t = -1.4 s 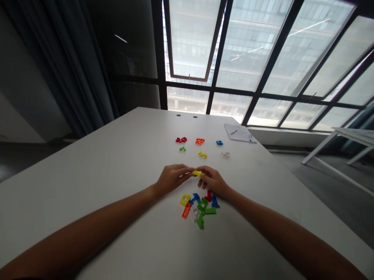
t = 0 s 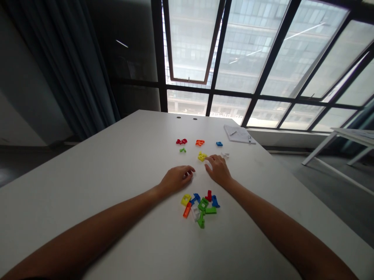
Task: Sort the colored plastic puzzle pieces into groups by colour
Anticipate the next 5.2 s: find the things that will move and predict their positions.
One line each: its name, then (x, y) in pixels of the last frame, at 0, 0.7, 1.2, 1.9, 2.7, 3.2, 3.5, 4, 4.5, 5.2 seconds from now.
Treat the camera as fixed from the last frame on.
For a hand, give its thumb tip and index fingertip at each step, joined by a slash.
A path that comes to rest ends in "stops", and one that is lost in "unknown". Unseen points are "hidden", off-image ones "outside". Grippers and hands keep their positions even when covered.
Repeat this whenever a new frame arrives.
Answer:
red puzzle piece: (209, 195) (209, 195) (201, 183) (197, 173) (196, 170) (196, 169) (186, 153) (177, 142) stops
yellow square puzzle piece: (186, 200) (186, 200) (186, 200) (186, 200) (186, 200) (186, 200) (186, 200) (186, 200) (186, 200) (194, 170)
left hand: (192, 175)/(195, 173) (193, 181)/(197, 182) (194, 182)/(197, 181) (195, 177)/(196, 172) (194, 174)/(194, 169) (195, 174)/(195, 169) (185, 158)/(184, 152) (177, 146)/(173, 138) (186, 198)/(191, 189) (196, 175)/(196, 168)
right hand: (207, 164)/(205, 159) (213, 195)/(208, 192) (205, 187)/(199, 180) (199, 171)/(201, 170) (200, 173)/(199, 171) (201, 173)/(198, 172) (200, 172)/(197, 166) (199, 174)/(196, 175) (199, 176)/(195, 176) (197, 176)/(197, 169)

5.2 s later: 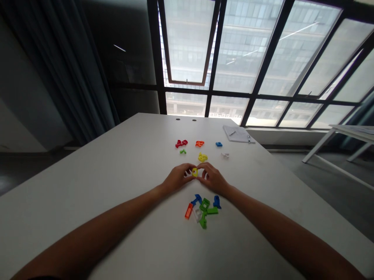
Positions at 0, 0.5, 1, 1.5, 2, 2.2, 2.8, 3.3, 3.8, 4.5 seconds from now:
yellow square puzzle piece: (195, 172) (199, 170) (205, 163) stops
blue T-shaped puzzle piece: (198, 199) (198, 199) (198, 199) (198, 198) (197, 176) (196, 172) (233, 148) (224, 144) stops
green square puzzle piece: (205, 205) (205, 205) (205, 205) (205, 205) (205, 205) (205, 205) (205, 205) (205, 205) (205, 205) (200, 179)
left hand: (196, 177)/(196, 170) (196, 177)/(196, 165) (194, 179)/(198, 175) (197, 196)/(199, 195) (194, 176)/(194, 174) (192, 175)/(194, 172) (193, 179)/(198, 176) (193, 180)/(198, 179) (202, 194)/(211, 193) (198, 177)/(199, 176)
right hand: (198, 178)/(197, 170) (203, 173)/(203, 166) (210, 168)/(209, 160) (201, 177)/(200, 178) (199, 179)/(196, 175) (199, 176)/(199, 172) (234, 150)/(236, 150) (231, 148)/(227, 142) (221, 157)/(216, 155) (203, 182)/(202, 174)

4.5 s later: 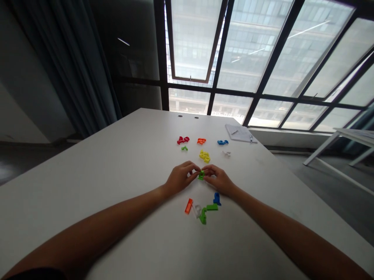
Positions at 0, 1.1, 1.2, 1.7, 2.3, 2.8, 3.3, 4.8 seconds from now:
green square puzzle piece: (201, 175) (181, 155) (182, 154) (184, 151) stops
green bar puzzle piece: (212, 207) (211, 205) (210, 201) (204, 170) (202, 173) (201, 172) (187, 155) (182, 154)
blue chunky puzzle piece: (217, 199) (217, 199) (217, 199) (217, 199) (217, 199) (217, 199) (217, 199) (200, 175)
left hand: (199, 173)/(200, 172) (179, 160)/(179, 148) (179, 160)/(180, 147) (191, 169)/(193, 161) (199, 174)/(199, 173) (199, 174)/(199, 171) (185, 159)/(185, 156) (197, 179)/(197, 173)
right hand: (203, 178)/(203, 171) (215, 211)/(206, 207) (213, 207)/(203, 201) (204, 173)/(207, 168) (204, 177)/(202, 168) (206, 175)/(205, 167) (208, 181)/(204, 179) (203, 179)/(201, 169)

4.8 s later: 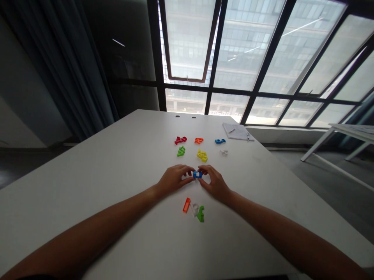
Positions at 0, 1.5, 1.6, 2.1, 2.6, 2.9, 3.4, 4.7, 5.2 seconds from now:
blue chunky puzzle piece: (197, 174) (233, 140) (234, 144) (225, 143) stops
orange bar puzzle piece: (186, 205) (186, 205) (186, 205) (186, 205) (186, 205) (188, 204) (192, 175) (203, 141) (204, 142)
left hand: (195, 178)/(195, 173) (193, 174)/(190, 171) (192, 174)/(190, 172) (193, 175)/(191, 175) (191, 192)/(191, 191) (188, 216)/(193, 201) (194, 183)/(196, 173) (190, 180)/(194, 175) (194, 212)/(200, 201)
right hand: (200, 179)/(198, 168) (234, 142)/(236, 141) (235, 146)/(236, 145) (232, 148)/(228, 142) (233, 154)/(233, 146) (209, 174)/(206, 172) (194, 180)/(196, 175) (210, 142)/(205, 136) (207, 185)/(202, 188)

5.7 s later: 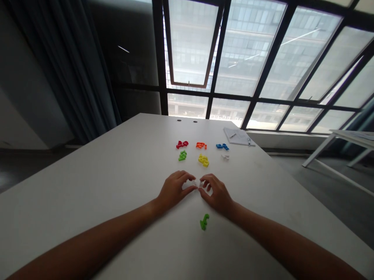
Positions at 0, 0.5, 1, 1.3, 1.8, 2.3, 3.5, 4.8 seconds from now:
white puzzle piece: (198, 184) (199, 181) (227, 163) stops
green notched puzzle piece: (205, 222) (205, 222) (205, 222) (205, 222) (205, 222) (199, 195) (179, 166) (181, 161)
left hand: (196, 186)/(194, 180) (196, 187)/(195, 176) (193, 190)/(197, 188) (196, 199)/(200, 199) (203, 234)/(208, 208) (198, 203)/(203, 190) (179, 173)/(176, 165) (188, 189)/(192, 189)
right hand: (202, 188)/(201, 182) (204, 184)/(203, 178) (230, 165)/(230, 162) (225, 167)/(224, 163) (214, 178)/(210, 178) (202, 191)/(198, 187) (203, 188)/(199, 186) (209, 177)/(204, 176)

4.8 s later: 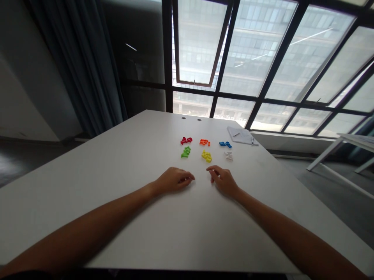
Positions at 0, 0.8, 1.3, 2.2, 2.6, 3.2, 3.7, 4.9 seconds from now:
blue T-shaped puzzle piece: (227, 143) (227, 143) (227, 143) (227, 143) (227, 143) (227, 143) (227, 143) (206, 150)
blue chunky puzzle piece: (230, 146) (230, 146) (230, 146) (230, 146) (230, 146) (230, 146) (230, 146) (208, 152)
bunch of red puzzle pieces: (188, 140) (188, 140) (188, 140) (188, 140) (188, 140) (188, 140) (188, 140) (195, 150)
small blue puzzle piece: (222, 144) (222, 144) (222, 144) (222, 144) (222, 144) (222, 144) (222, 144) (202, 150)
small green puzzle piece: (188, 149) (188, 149) (188, 149) (188, 149) (188, 149) (188, 149) (188, 149) (189, 159)
yellow narrow puzzle piece: (205, 153) (205, 153) (205, 153) (205, 153) (205, 153) (205, 153) (205, 153) (202, 162)
left hand: (191, 181)/(195, 182) (192, 196)/(197, 173) (193, 197)/(196, 173) (191, 198)/(195, 174) (191, 198)/(196, 174) (192, 185)/(195, 178) (181, 160)/(181, 161) (199, 154)/(200, 146)
right hand: (211, 171)/(207, 171) (199, 195)/(198, 173) (199, 195)/(199, 173) (199, 195)/(199, 175) (200, 193)/(199, 176) (201, 192)/(199, 177) (226, 156)/(223, 152) (202, 154)/(202, 143)

